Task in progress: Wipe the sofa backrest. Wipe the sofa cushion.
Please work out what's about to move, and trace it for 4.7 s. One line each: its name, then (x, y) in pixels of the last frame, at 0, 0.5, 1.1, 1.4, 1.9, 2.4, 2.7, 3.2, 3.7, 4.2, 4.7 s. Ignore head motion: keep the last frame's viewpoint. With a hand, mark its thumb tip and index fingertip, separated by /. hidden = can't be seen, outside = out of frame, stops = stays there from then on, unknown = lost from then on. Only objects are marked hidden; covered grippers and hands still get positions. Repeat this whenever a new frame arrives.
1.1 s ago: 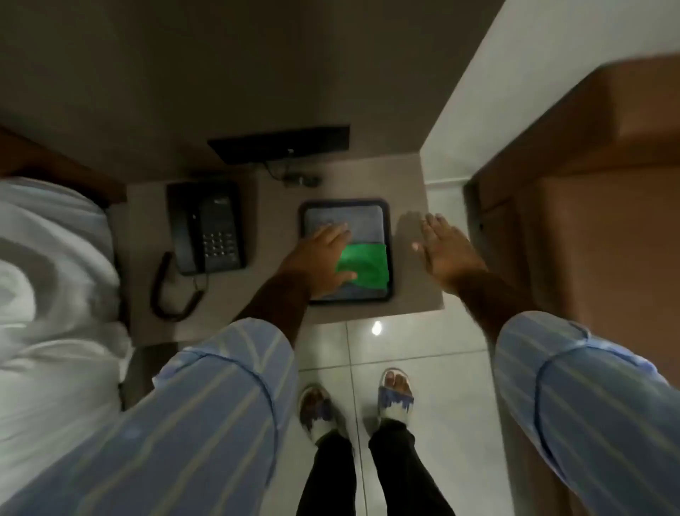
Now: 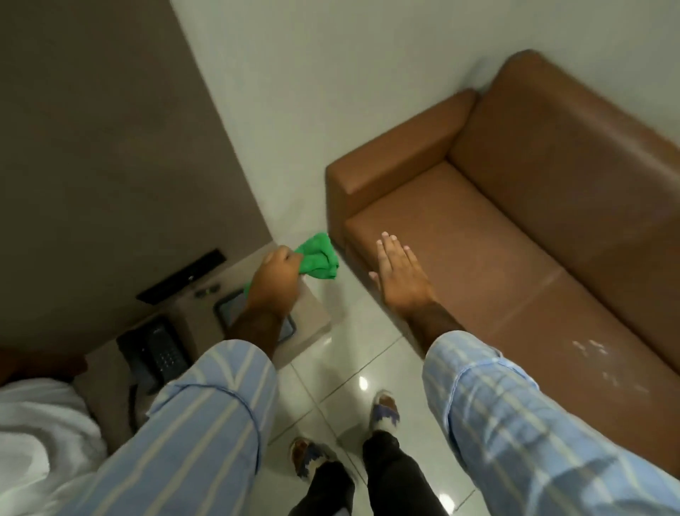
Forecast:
green cloth: (313, 259) (621, 304) outside outside outside outside outside (630, 329) (638, 368) (622, 354) (593, 323)
left hand: (291, 273)/(293, 266) (585, 318)/(594, 305) outside outside outside outside outside (621, 339)/(619, 324) (632, 382)/(638, 369) (618, 368)/(623, 357) (590, 333)/(586, 324)
right hand: (373, 270)/(383, 239) (670, 356)/outside outside outside outside outside outside outside (662, 440)/outside stops

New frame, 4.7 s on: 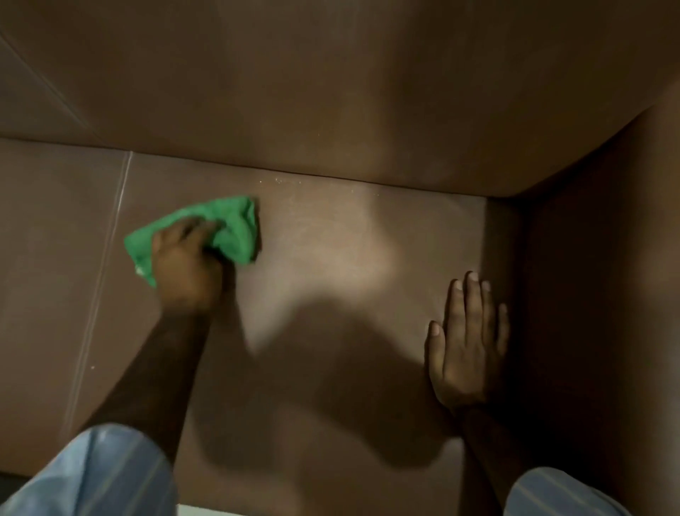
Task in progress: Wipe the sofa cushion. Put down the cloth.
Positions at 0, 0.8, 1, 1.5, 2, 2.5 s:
green cloth: (202, 229) (281, 245) (296, 397) outside outside outside
left hand: (207, 255)/(213, 232) (281, 276)/(287, 246) (285, 429)/(302, 390) outside outside outside
right hand: (440, 321)/(465, 282) (443, 320)/(468, 279) (435, 319)/(467, 282) (57, 491)/(88, 410) outside outside

